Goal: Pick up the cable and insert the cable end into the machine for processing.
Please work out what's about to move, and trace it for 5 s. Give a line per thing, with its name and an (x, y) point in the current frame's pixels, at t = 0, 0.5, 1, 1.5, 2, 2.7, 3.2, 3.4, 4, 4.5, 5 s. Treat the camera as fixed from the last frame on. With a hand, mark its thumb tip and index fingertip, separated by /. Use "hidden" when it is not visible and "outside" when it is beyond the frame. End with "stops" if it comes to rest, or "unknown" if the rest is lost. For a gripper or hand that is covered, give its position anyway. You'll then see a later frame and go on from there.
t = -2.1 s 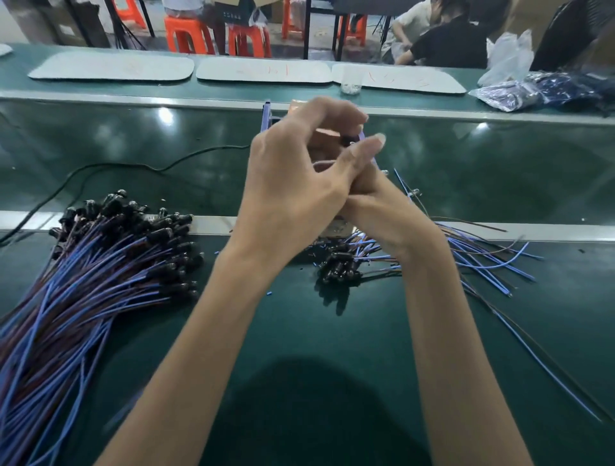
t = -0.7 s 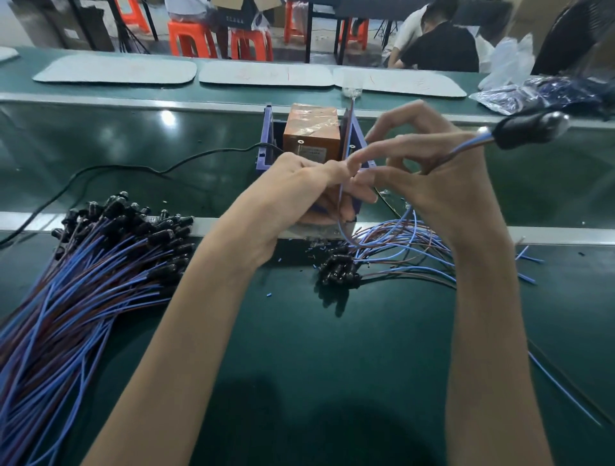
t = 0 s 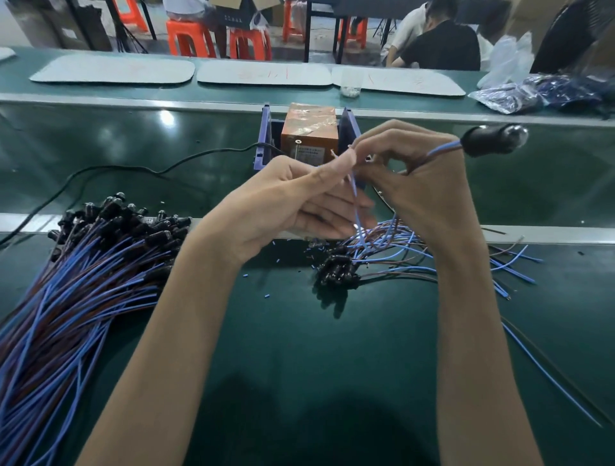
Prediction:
blue and brown cable with black bulb socket: (411, 167) (423, 167) (395, 198) (386, 195) (369, 207) (371, 212) stops
left hand: (358, 157)/(372, 206) (345, 158)/(344, 145) (277, 135)/(272, 127) (269, 143)/(264, 143) (274, 147)/(272, 141) (287, 151)/(286, 147) (281, 144)/(280, 140) (281, 145)/(280, 141) (278, 147)/(278, 143) (279, 146)/(279, 142) (281, 151)/(279, 147)
right hand: (345, 170)/(340, 157) (349, 167)/(357, 142) (407, 116)/(410, 119) (426, 119)/(406, 126) (393, 135)/(375, 135) (387, 138)/(370, 140) (384, 140)/(368, 142) (387, 138)/(369, 139) (385, 140)/(368, 143) stops

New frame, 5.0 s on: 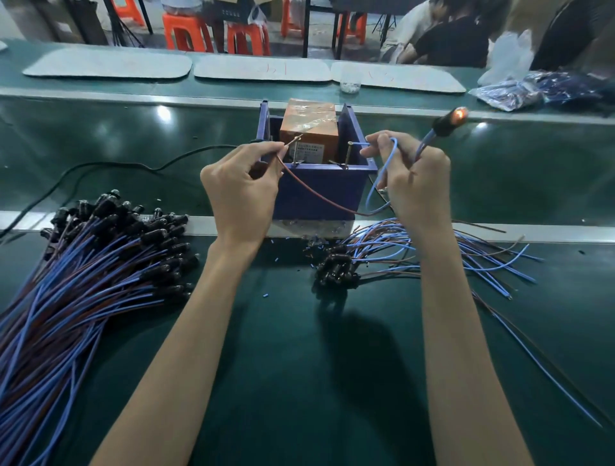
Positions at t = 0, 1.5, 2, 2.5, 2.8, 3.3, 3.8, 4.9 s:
blue and brown cable with black bulb socket: (370, 211) (371, 211) (504, 161) (404, 206) (404, 247) hidden hidden hidden
blue and brown cable with black bulb socket: hidden hidden hidden hidden hidden (198, 232) (260, 180) (358, 259)
left hand: (281, 148)/(278, 144) (277, 146)/(276, 144) (287, 236)/(294, 218) (183, 275)/(196, 255) (194, 273)/(198, 259) (245, 197)/(247, 185) (329, 115)/(372, 183) (345, 199)/(361, 202)
right hand: (385, 137)/(368, 142) (384, 133)/(369, 140) (473, 151)/(489, 109) (402, 215)/(395, 203) (376, 266)/(370, 254) (301, 216)/(294, 196) (357, 123)/(335, 134) (338, 195)/(319, 155)

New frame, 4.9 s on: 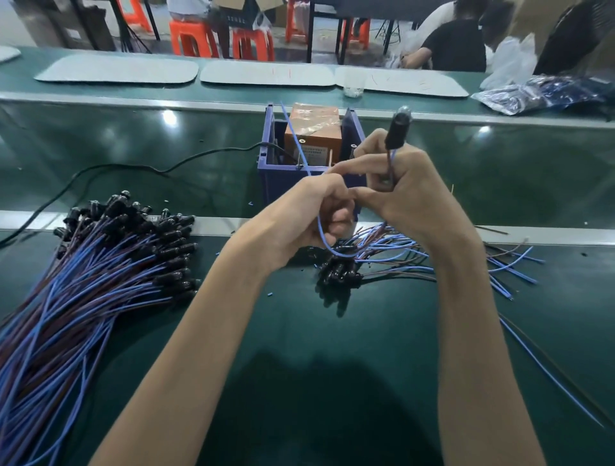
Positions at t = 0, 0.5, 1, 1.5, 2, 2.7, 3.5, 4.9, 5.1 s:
blue and brown cable with black bulb socket: (360, 258) (359, 260) (366, 232) (388, 228) (387, 196) (393, 198) (388, 204) (382, 209) (382, 209)
left hand: (347, 199)/(363, 202) (359, 207)/(344, 204) (341, 151)/(387, 199) (357, 162)/(357, 141) (282, 131)/(281, 131) (248, 150)/(250, 120) (268, 148)/(275, 149) (262, 154)/(271, 152) (262, 154)/(271, 153)
right hand: (341, 196)/(323, 157) (335, 198)/(312, 179) (362, 176)/(363, 172) (359, 154)/(367, 154) (385, 125)/(408, 132) (421, 112)/(383, 129) (392, 141)/(378, 143) (388, 150)/(375, 152) (387, 153)/(374, 155)

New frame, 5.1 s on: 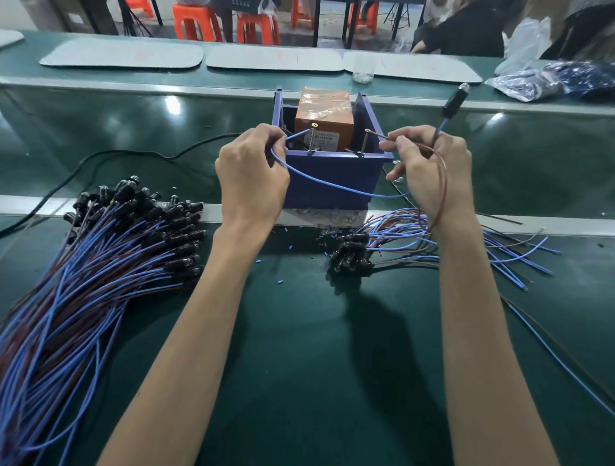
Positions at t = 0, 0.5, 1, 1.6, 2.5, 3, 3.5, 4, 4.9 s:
blue and brown cable with black bulb socket: (396, 196) (395, 195) (395, 195) (394, 197) (396, 197) (567, 214) (454, 166) (415, 247) hidden
left hand: (274, 138)/(283, 137) (274, 138)/(283, 136) (274, 141)/(284, 137) (272, 135)/(282, 132) (281, 130)/(290, 131) (258, 237)/(259, 218) (194, 258)/(198, 243) (190, 265)/(201, 249) (235, 199)/(237, 191)
right hand: (403, 137)/(389, 140) (404, 137)/(390, 140) (404, 136)/(389, 140) (403, 137)/(389, 141) (398, 140)/(391, 138) (531, 167)/(534, 151) (415, 172)/(403, 151) (373, 240)/(358, 231) (331, 209)/(326, 198)

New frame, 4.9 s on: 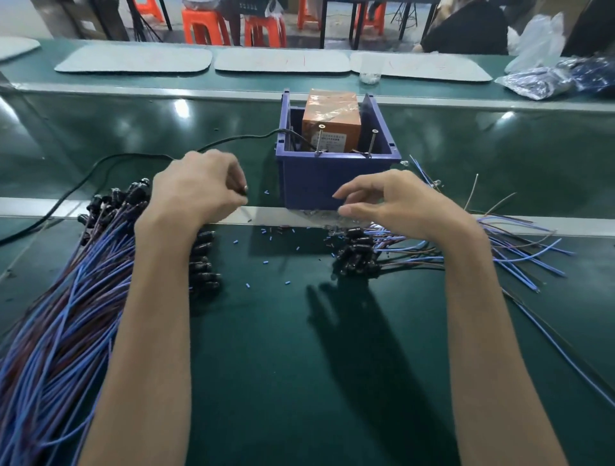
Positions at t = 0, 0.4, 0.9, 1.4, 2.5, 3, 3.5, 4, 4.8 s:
blue and brown cable with black bulb socket: (235, 195) (316, 177) (361, 144) (385, 149) (374, 226) (400, 194) (426, 175) (411, 189) (410, 199)
left hand: (244, 200)/(245, 192) (354, 132)/(342, 106) (378, 132)/(368, 143) (239, 95)/(274, 96) (363, 134)/(371, 114) (282, 130)/(301, 96) (293, 102)/(288, 117) (275, 146)/(289, 118) (290, 133)/(299, 127)
right hand: (338, 209)/(333, 199) (305, 178)/(299, 183) (354, 135)/(341, 150) (475, 68)/(436, 107) (370, 129)/(361, 136) (459, 83)/(419, 94) (470, 96)/(448, 103) (447, 123)/(439, 121) (431, 121)/(421, 128)

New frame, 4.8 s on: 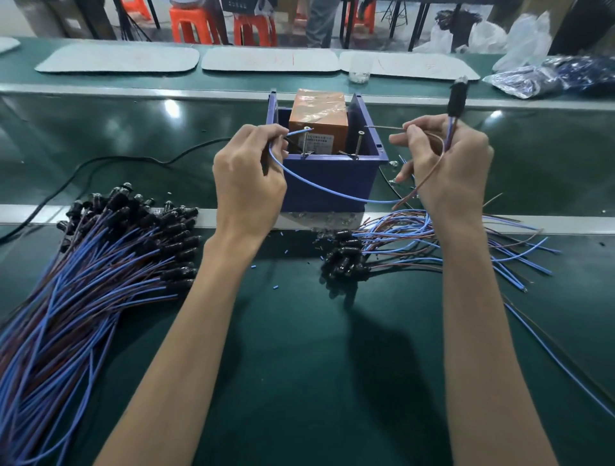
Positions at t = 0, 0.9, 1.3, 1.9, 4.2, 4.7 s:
blue and brown cable with black bulb socket: (396, 202) (388, 211) (387, 213) (392, 212) (393, 211) hidden
left hand: (273, 137)/(283, 130) (272, 136)/(281, 127) (276, 138)/(285, 128) (278, 147)/(287, 140) (188, 260)/(198, 246) (221, 217)/(225, 204)
right hand: (415, 123)/(406, 131) (402, 135)/(393, 142) (402, 138)/(391, 145) (410, 128)/(398, 141) (377, 204)/(361, 197) (348, 217)/(342, 199)

